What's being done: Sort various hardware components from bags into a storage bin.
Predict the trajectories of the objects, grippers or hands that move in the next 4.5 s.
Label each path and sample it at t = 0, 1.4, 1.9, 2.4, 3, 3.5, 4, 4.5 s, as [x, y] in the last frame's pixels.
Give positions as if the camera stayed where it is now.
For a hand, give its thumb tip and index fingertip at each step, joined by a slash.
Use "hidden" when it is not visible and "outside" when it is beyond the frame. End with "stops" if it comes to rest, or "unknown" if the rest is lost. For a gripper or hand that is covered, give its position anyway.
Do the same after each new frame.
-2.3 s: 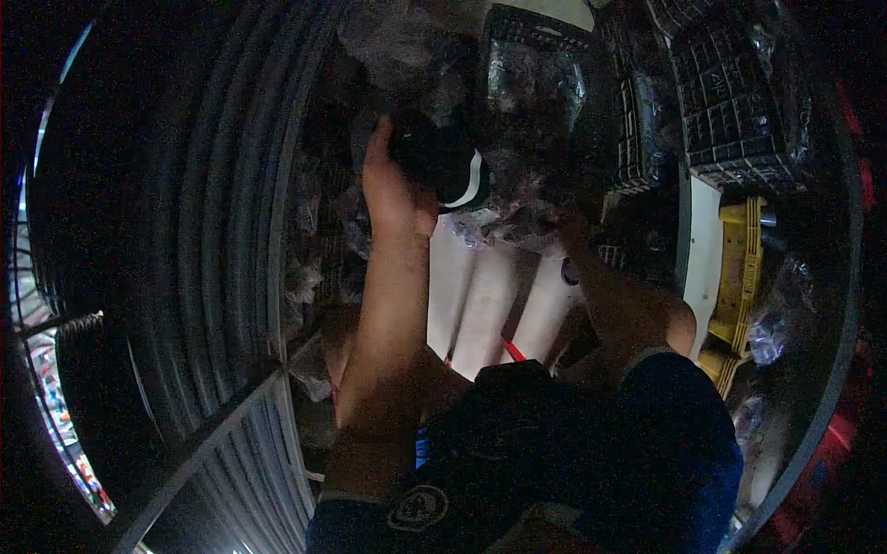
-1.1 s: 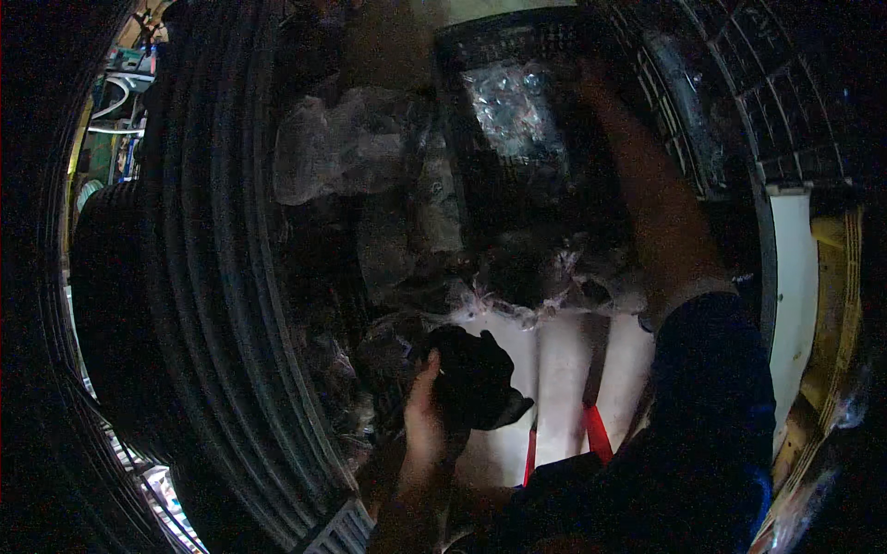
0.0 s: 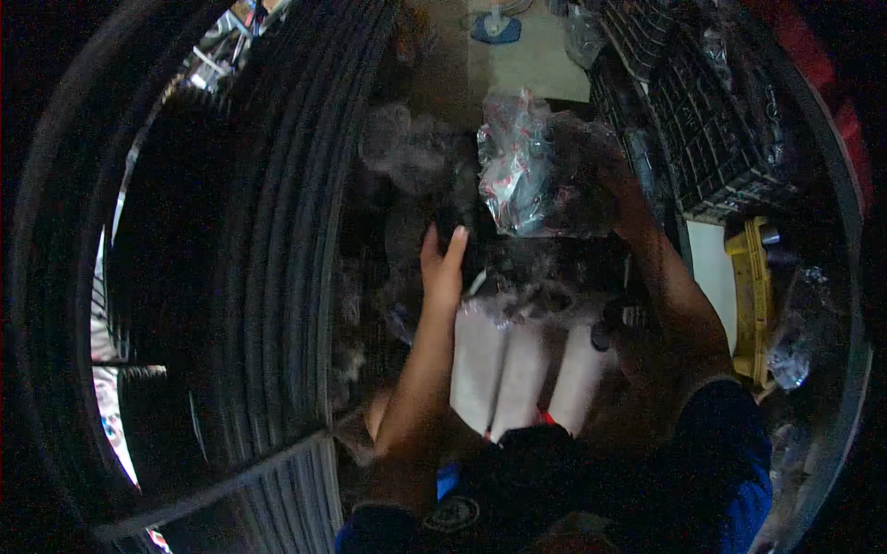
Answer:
black cloth with white stripes: [460, 235] [463, 291] [447, 299] [413, 260] [413, 280] [434, 281] [441, 339] [455, 333]
large clear plastic bag with red print: [543, 169] [525, 235] [495, 301] [477, 298] [491, 291] [492, 287] [486, 308] [500, 362]
left hand: [456, 229]/[450, 224] [419, 237]/[439, 231] [462, 252]/[472, 245] [442, 248]/[408, 242] [440, 270]/[444, 246] [456, 281]/[448, 266] [427, 288]/[443, 273] [464, 286]/[451, 274]
right hand: [600, 189]/[597, 157] [608, 230]/[600, 202] [601, 231]/[592, 209] [569, 248]/[559, 228] [553, 256]/[537, 252] [555, 249]/[544, 231] [543, 266]/[536, 248] [505, 359]/[506, 334]

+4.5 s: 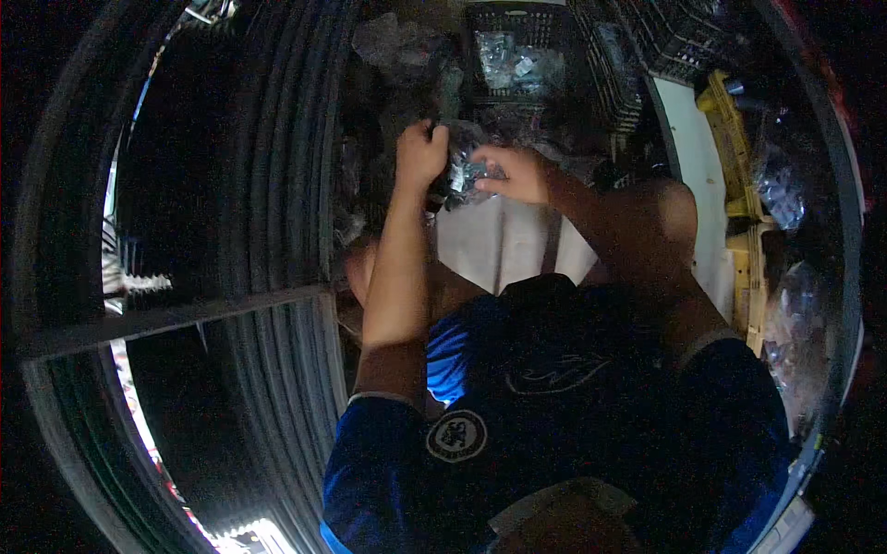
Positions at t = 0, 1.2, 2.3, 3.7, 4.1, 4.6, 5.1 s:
black cloth with white stripes: [438, 177] [402, 196] [540, 260] [388, 252] [364, 349] [356, 338] [358, 324]
large clear plastic bag with red print: [471, 163] [478, 146] [603, 79] [552, 102] [482, 192] [532, 199] [549, 198]
smaller labelled bag of fittings: hidden [508, 182] [492, 157] stops
bunch of gray pipe fittings: hidden hidden hidden hidden [511, 212] [528, 219] [540, 221]
left hand: [440, 127]/[429, 127] [367, 159]/[388, 158] [586, 255]/[593, 183] [408, 268]/[370, 255] [367, 355]/[322, 367] [358, 341]/[310, 353] [357, 330]/[311, 341]
right hand: [484, 187]/[483, 164] [560, 166]/[517, 148] unknown

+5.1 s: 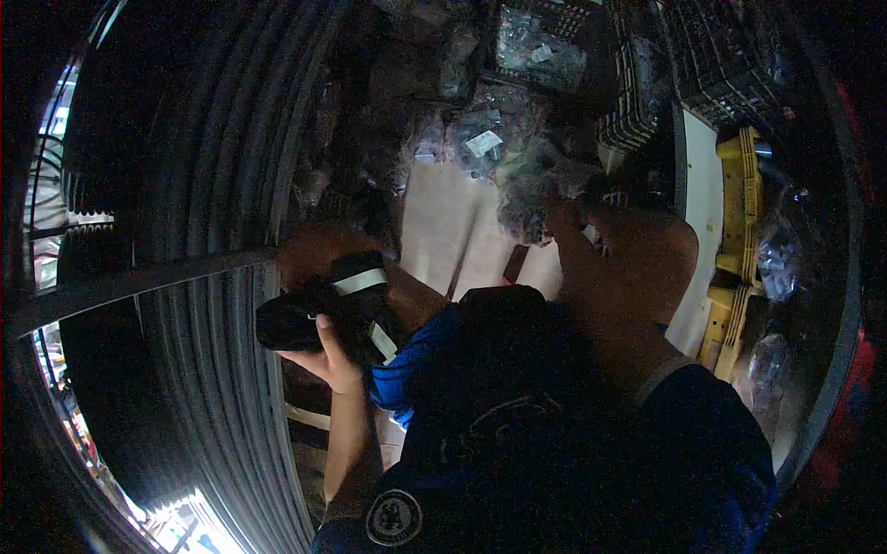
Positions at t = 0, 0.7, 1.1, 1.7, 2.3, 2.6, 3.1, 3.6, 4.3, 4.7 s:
black cloth with white stripes: [322, 309] [323, 309] [323, 305] [320, 307] [323, 304] [319, 299] [411, 240] [398, 236] [394, 208] [490, 221]
large clear plastic bag with red print: [534, 191] [526, 188] [529, 189] [539, 179] [554, 170] [551, 140] [523, 156] [494, 131] [509, 23] outside
bunch of gray pipe fittings: [525, 216] [515, 203] [520, 203] [509, 263] stops
left hand: [321, 318]/[266, 321] [322, 317]/[267, 318] [322, 313]/[266, 314] [319, 316]/[266, 318] [321, 312]/[264, 313] [309, 313]/[256, 319] [447, 189]/[426, 151] [405, 166]/[393, 167] [330, 169]/[371, 161] [493, 168]/[473, 131]
right hand: [546, 199]/[551, 190] [541, 192]/[545, 187] [553, 182]/[558, 179] [561, 172]/[567, 165] [576, 159]/[581, 143] [645, 149]/[616, 132] [597, 163]/[577, 150] [581, 138]/[566, 122] [644, 102]/[637, 93] [603, 105]/[593, 73]

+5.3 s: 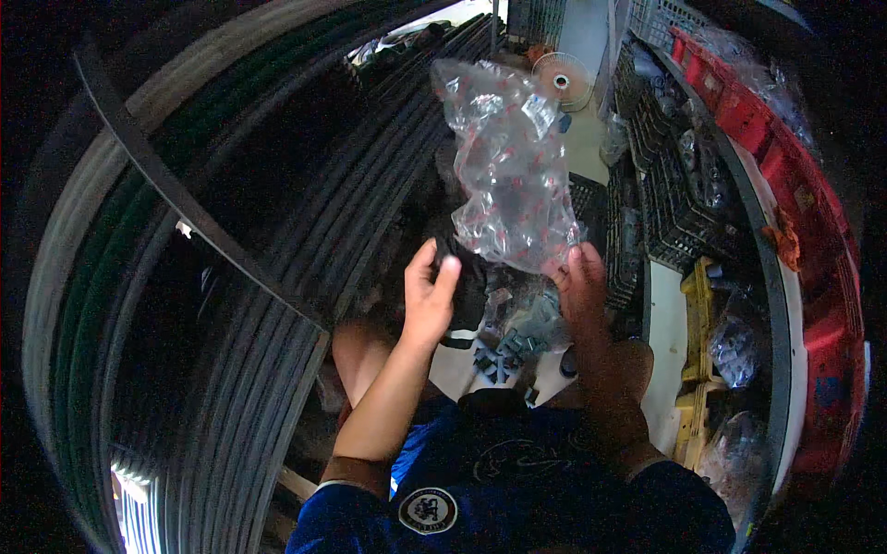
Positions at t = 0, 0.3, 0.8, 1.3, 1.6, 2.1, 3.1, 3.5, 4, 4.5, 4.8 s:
black cloth with white stripes: [464, 294] [457, 298] [465, 294] [448, 301] [445, 306] [447, 322] [449, 355] [443, 304] [491, 356] [418, 326] [411, 328]
large clear plastic bag with red print: [510, 169] [522, 169] [520, 193] [517, 203] [514, 207] [539, 241] [570, 261] [594, 321] [564, 319] [479, 275] [472, 269]
left hand: [452, 254]/[455, 242] [462, 243]/[460, 238] [451, 237]/[452, 232] [440, 245]/[427, 235] [435, 249]/[435, 241] [449, 280]/[445, 264] [449, 335]/[459, 294] [464, 309]/[450, 292] [511, 321]/[506, 313] [393, 273]/[397, 273] [381, 277]/[387, 282]
right hand: [577, 248]/[564, 245] [579, 256]/[577, 259] [603, 248]/[598, 249] [609, 255]/[601, 259] [608, 279]/[605, 276] [623, 272]/[628, 231] [663, 253]/[655, 246] [645, 255]/[636, 245] [630, 253]/[627, 247] [529, 345]/[503, 345] [511, 345]/[500, 343]

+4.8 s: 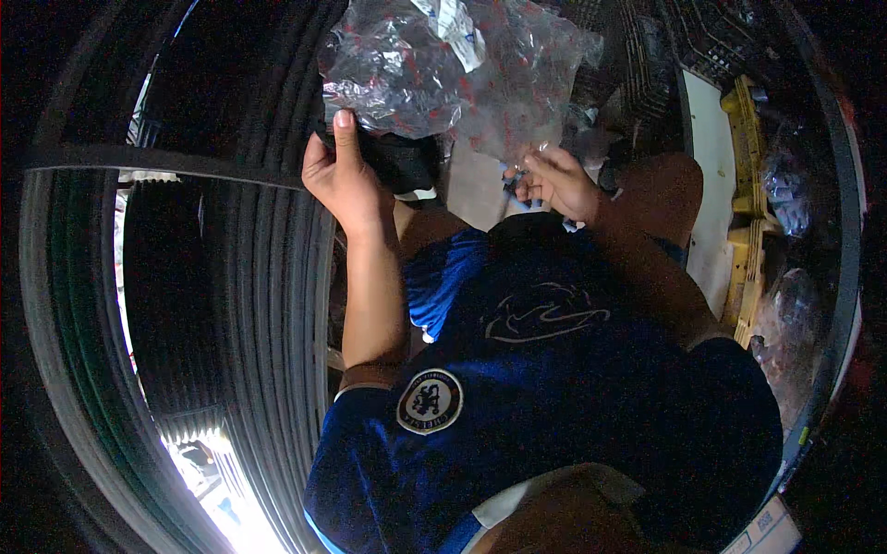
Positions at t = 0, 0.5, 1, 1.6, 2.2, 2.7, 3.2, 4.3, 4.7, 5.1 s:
black cloth with white stripes: [396, 159] [391, 172] [436, 175] [448, 162] [430, 180] [390, 128] [346, 126] [382, 108] [401, 71] [489, 112]
large clear plastic bag with red print: [457, 72] [468, 86] [488, 152] [478, 189] [470, 163] [461, 145] [467, 149] stops
gray PVC tee fitting: hidden hidden hidden hidden hidden hidden hidden hidden [539, 167] [545, 113]
left hand: [342, 112]/[352, 116] [348, 123]/[354, 132] [444, 157]/[424, 168] [467, 154]/[452, 138] [448, 151]/[431, 141] [374, 97]/[375, 107] [325, 106]/[322, 106] [346, 101]/[356, 94] [367, 73]/[369, 57] [493, 99]/[493, 99]
right hand: [534, 159]/[520, 159] [528, 178]/[515, 178] [531, 129]/[536, 105] [493, 179]/[483, 166] [487, 177]/[486, 171] [463, 159]/[465, 151] [456, 143]/[447, 124] [524, 207]/[528, 198] [540, 175]/[548, 161] [551, 127]/[552, 116]

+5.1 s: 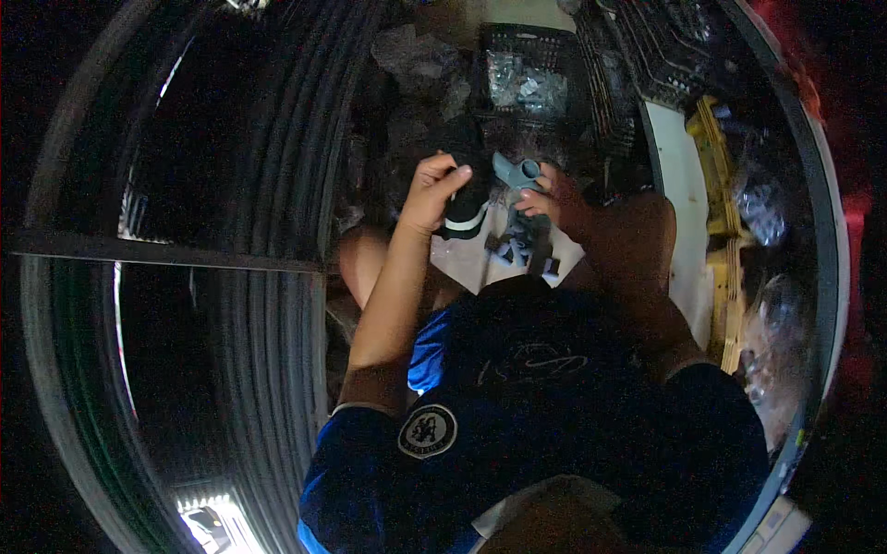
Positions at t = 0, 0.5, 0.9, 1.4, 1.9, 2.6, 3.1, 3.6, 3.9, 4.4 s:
black cloth with white stripes: [464, 183] [519, 225] [485, 195] [488, 181] [453, 144] [482, 148] [483, 197] [489, 182] [488, 198] [484, 127]
gray PVC tee fitting: [517, 173] [531, 196] [495, 159] [490, 149] [477, 158] [484, 157] [497, 163] [504, 165] [497, 164] [510, 160]
left hand: [467, 169]/[467, 169] [512, 207]/[517, 186] [466, 153]/[462, 143] [470, 146]/[477, 146] [423, 138]/[451, 130] [471, 145]/[473, 141] [481, 155]/[485, 155] [494, 160]/[489, 155] [481, 158]/[495, 166] [469, 133]/[489, 131]
right hand: [525, 187]/[524, 175] [521, 202]/[522, 188] [491, 186]/[488, 158] [491, 160]/[501, 145] [490, 167]/[490, 148] [498, 177]/[496, 145] [502, 175]/[507, 154] [505, 167]/[503, 164] [501, 177]/[502, 153] [518, 155]/[516, 142]

